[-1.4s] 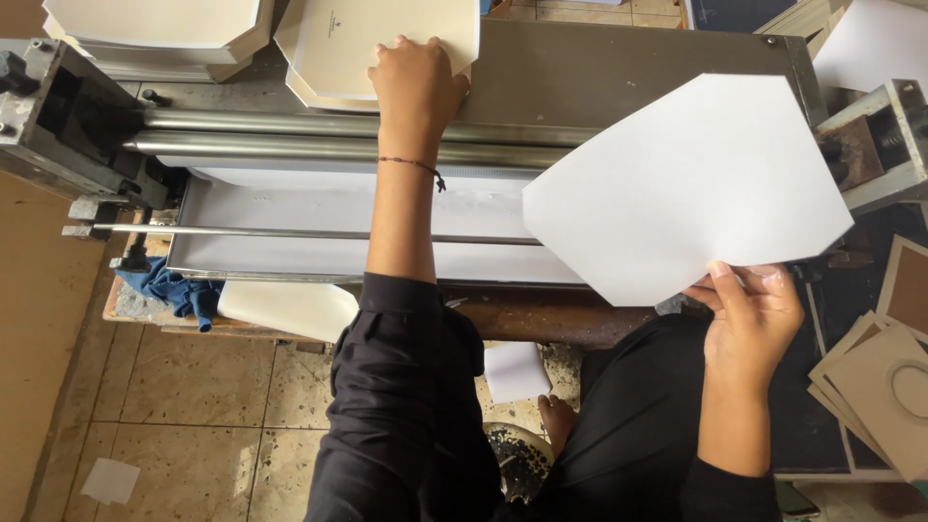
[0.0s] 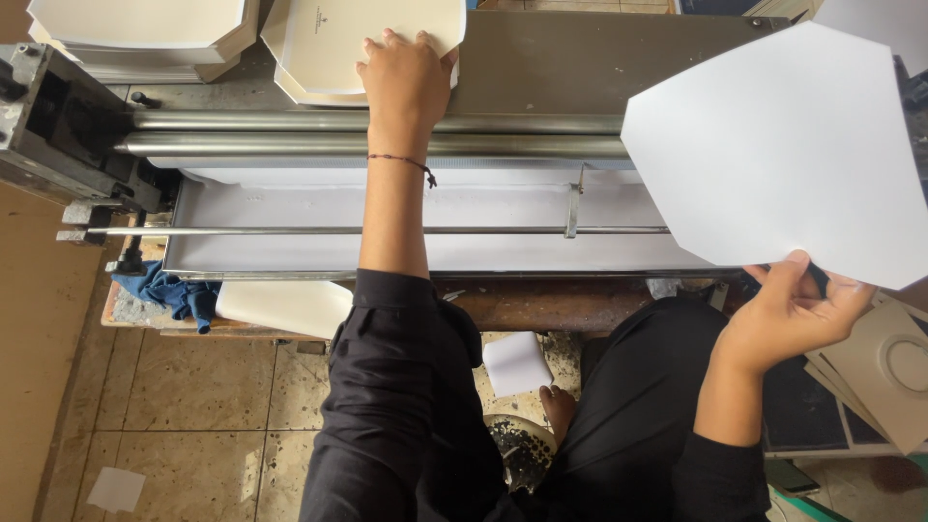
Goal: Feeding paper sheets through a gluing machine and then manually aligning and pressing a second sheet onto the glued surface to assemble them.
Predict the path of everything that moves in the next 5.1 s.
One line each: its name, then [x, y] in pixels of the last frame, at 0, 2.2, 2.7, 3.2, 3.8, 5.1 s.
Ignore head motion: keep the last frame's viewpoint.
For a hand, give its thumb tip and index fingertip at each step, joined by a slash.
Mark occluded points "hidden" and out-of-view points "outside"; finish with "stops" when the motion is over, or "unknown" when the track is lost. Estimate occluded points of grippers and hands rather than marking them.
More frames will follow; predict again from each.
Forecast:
octagonal paper sheet, cream with white back: [776, 154] hidden outside stops
octagonal paper sheet, cream with white back: [365, 32] [365, 32] [365, 32] [518, 33] [585, 121] hidden
left hand: [452, 50]/[416, 45] [459, 55]/[420, 27] [455, 42]/[417, 21] [567, 81]/[530, 66] [542, 29]/[497, 20] [425, 46]/[410, 61]

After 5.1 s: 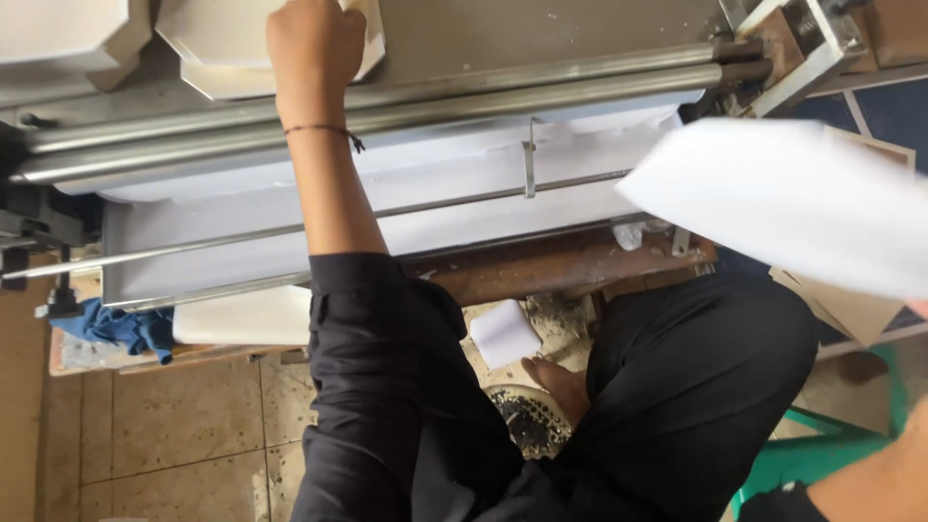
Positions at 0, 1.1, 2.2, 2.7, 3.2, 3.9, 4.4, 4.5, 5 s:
octagonal paper sheet, cream with white back: hidden [526, 181] [557, 104] [532, 163] [770, 46] outside outside stops
octagonal paper sheet, cream with white back: [249, 20] [249, 20] [249, 20] [249, 20] [249, 20] [249, 20] outside outside [533, 55]
left hand: [343, 21]/[330, 40] [342, 27]/[321, 43] [348, 25]/[337, 53] [341, 30]/[328, 13] [365, 30]/[331, 6] [371, 30]/[339, 7] [464, 15]/outside [505, 35]/[471, 10] [467, 2]/outside

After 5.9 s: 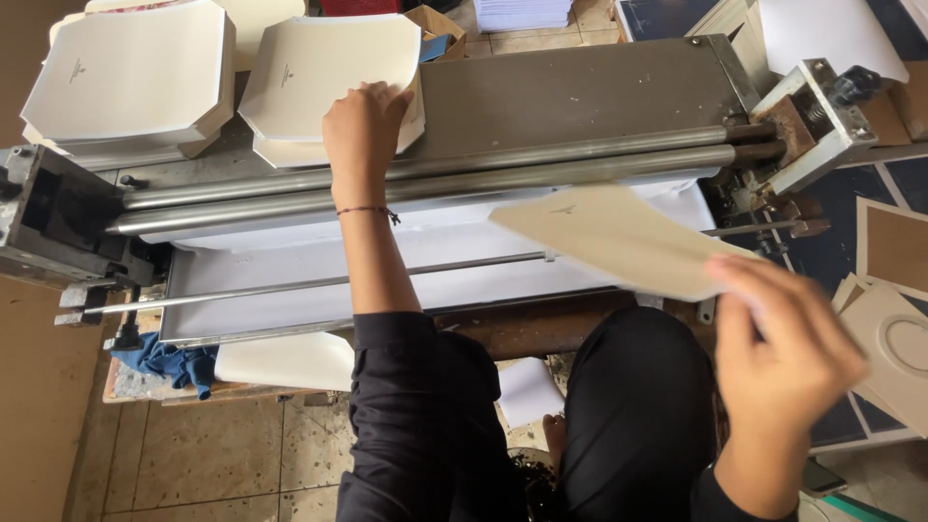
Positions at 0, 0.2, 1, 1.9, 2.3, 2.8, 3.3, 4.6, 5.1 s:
octagonal paper sheet, cream with white back: [631, 242] [661, 231] [687, 147] [648, 159] [645, 157] [645, 161] [636, 167] [627, 181] [797, 112]
left hand: [405, 92]/[384, 117] [412, 100]/[387, 113] [414, 103]/[392, 114] [418, 111]/[395, 106] [418, 112]/[395, 109] [418, 112]/[395, 111] [417, 114]/[394, 109] [416, 114]/[394, 108] [418, 112]/[397, 96]
right hand: [747, 264]/[713, 268] [767, 258]/[772, 259] [680, 256]/[704, 249] [679, 256]/[702, 248] [678, 253]/[701, 246] [679, 254]/[702, 247] [679, 256]/[703, 248] [681, 255]/[699, 244] [846, 190]/[879, 172]

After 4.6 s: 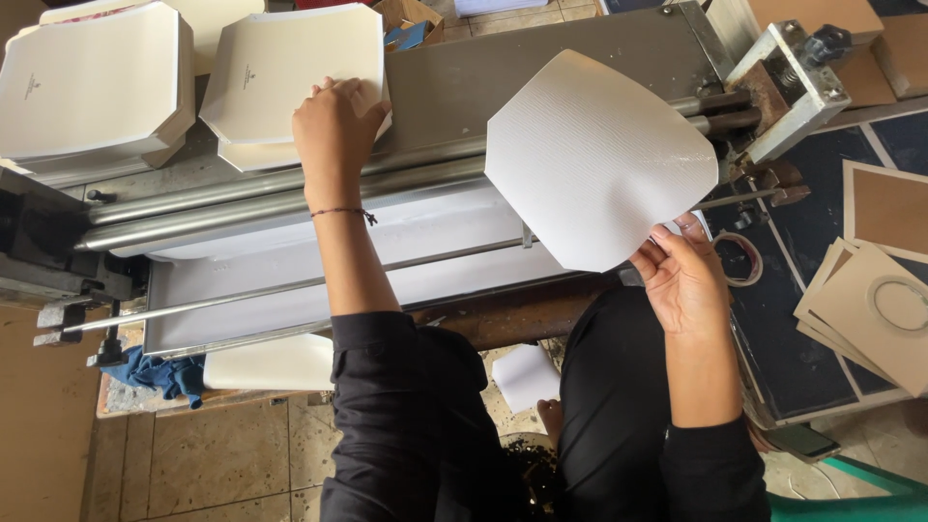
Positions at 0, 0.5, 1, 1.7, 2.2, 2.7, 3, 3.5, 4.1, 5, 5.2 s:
octagonal paper sheet, cream with white back: [599, 160] [764, 77] outside outside hidden hidden hidden hidden hidden hidden hidden
left hand: [384, 106]/[361, 102] [386, 105]/[364, 89] [386, 106]/[362, 83] [380, 106]/[358, 84] [395, 106]/[364, 84] stops
right hand: [657, 231]/[674, 218] [816, 154]/[849, 133] outside [874, 124]/[880, 112] [542, 320]/[522, 304] [540, 312]/[522, 290] [538, 313]/[520, 294] [536, 316]/[521, 306] [533, 321]/[522, 313] stops

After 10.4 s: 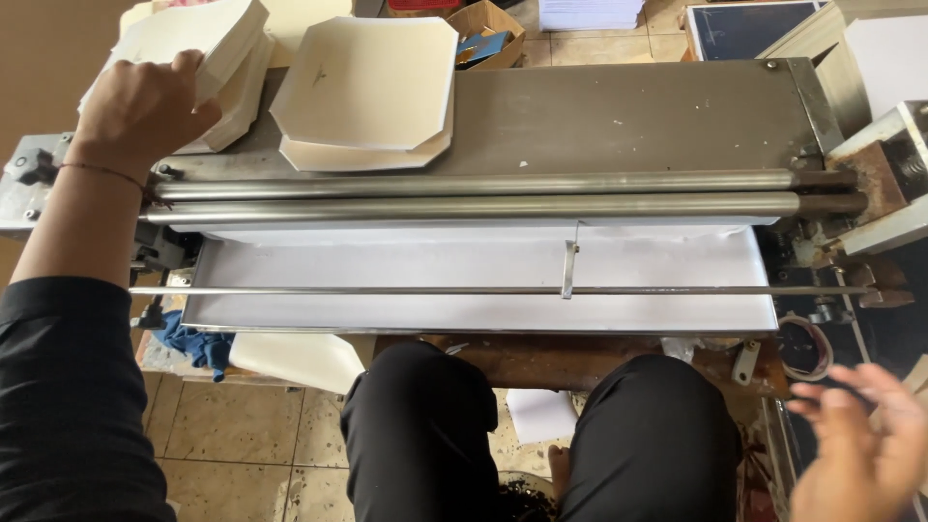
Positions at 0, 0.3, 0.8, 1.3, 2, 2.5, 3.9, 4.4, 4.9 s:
bundle of cream octagonal sheets: [181, 51] [181, 38] [256, 23] [334, 6] [378, 69] [380, 86] stops
left hand: [206, 100]/[185, 66] [187, 81]/[156, 56] unknown
right hand: [836, 394]/[870, 371] [675, 384]/[685, 360] [650, 373]/[636, 366] [647, 375]/[630, 366] [649, 380]/[631, 373] [649, 376]/[630, 369] [639, 376]/[620, 372] stops

